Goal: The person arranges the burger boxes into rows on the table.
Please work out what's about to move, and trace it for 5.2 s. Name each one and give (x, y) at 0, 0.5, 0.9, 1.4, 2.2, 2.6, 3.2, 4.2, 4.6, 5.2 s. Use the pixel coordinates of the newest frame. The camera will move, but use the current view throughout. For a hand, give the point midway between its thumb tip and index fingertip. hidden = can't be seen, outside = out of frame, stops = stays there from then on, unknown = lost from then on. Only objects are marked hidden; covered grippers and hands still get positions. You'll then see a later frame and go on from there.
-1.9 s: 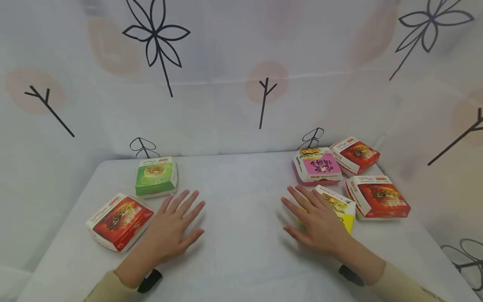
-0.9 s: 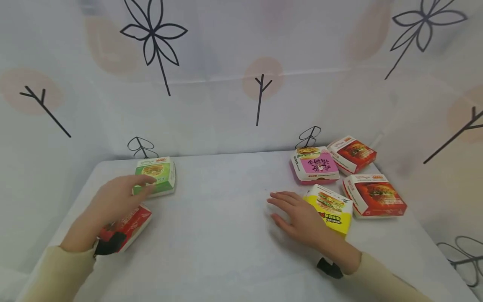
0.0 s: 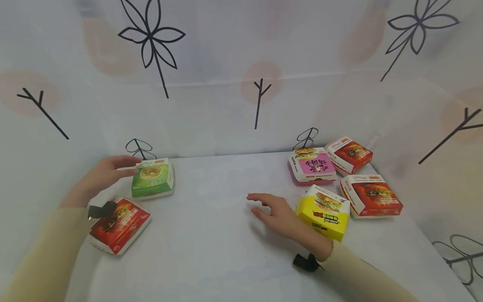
green burger box: (153, 178) (154, 178) (159, 180) (169, 182) (191, 183) (200, 183) (205, 183) (212, 181) stops
left hand: (146, 167) (151, 172) (157, 174) (167, 175) (190, 177) (199, 177) (205, 177) (211, 176) (213, 179) (209, 176)
right hand: (255, 205) (253, 199) (251, 194) (248, 191) (241, 183) (231, 175) (228, 168) (224, 166) (225, 169) (229, 171)

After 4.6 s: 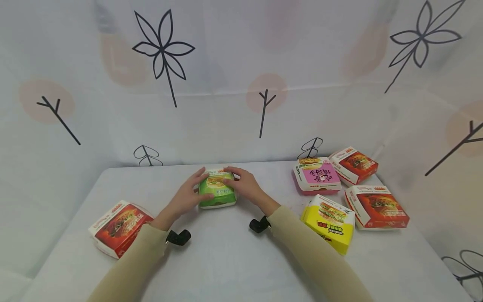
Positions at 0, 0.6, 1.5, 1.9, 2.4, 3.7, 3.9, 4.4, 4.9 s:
left hand: (218, 185) (214, 182) (214, 180) (214, 181) (215, 182) (207, 178) (207, 178) (212, 182) (212, 182)
right hand: (230, 176) (233, 178) (235, 184) (237, 177) (229, 170) (232, 179) (233, 181) stops

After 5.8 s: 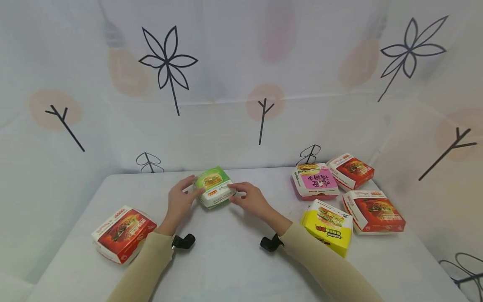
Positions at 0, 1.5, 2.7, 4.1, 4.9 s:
red burger box: (125, 234) (125, 234) (125, 234) (126, 234) (150, 235)
left hand: (206, 183) (215, 183) (211, 182) (118, 215) (145, 218)
right hand: (235, 193) (232, 188) (234, 187) (248, 201) (245, 212)

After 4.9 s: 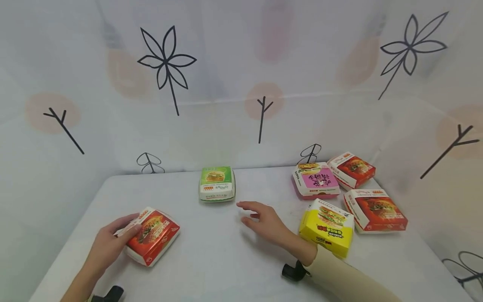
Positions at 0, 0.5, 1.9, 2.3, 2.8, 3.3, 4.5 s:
red burger box: (150, 237) (173, 233) (212, 231) (211, 231) (212, 231) stops
left hand: (144, 220) (169, 217) (211, 215) (203, 219) (206, 218) (212, 218) (209, 215)
right hand: (246, 213) (240, 213) (229, 219) (230, 222) (232, 220) (232, 215) (231, 222)

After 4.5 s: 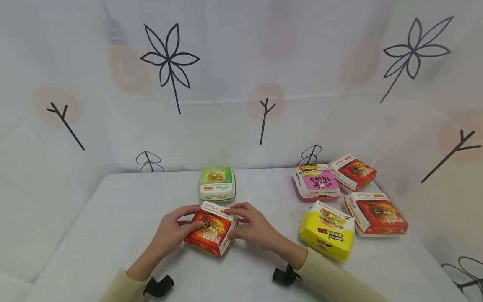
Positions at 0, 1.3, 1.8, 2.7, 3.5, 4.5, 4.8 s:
left hand: (208, 216) (209, 216) (213, 218) (216, 223) (207, 221) (211, 221) (213, 221)

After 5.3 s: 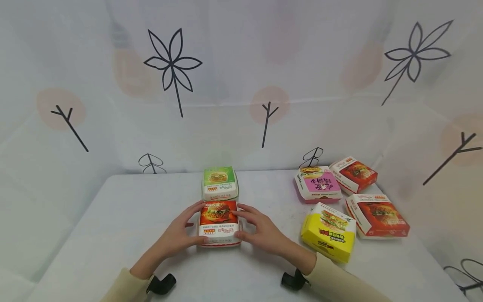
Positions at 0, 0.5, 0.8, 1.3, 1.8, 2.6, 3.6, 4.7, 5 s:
pink burger box: (318, 185) (318, 185) (318, 185) (318, 185) (318, 185) (318, 185) (317, 184) (299, 182) (294, 182)
red burger box: (354, 174) (354, 174) (354, 174) (354, 174) (354, 174) (354, 174) (354, 174) (335, 169) (331, 169)
right hand: (238, 223) (238, 223) (238, 223) (238, 222) (240, 219) (283, 179) (330, 172) (312, 173) (308, 173)

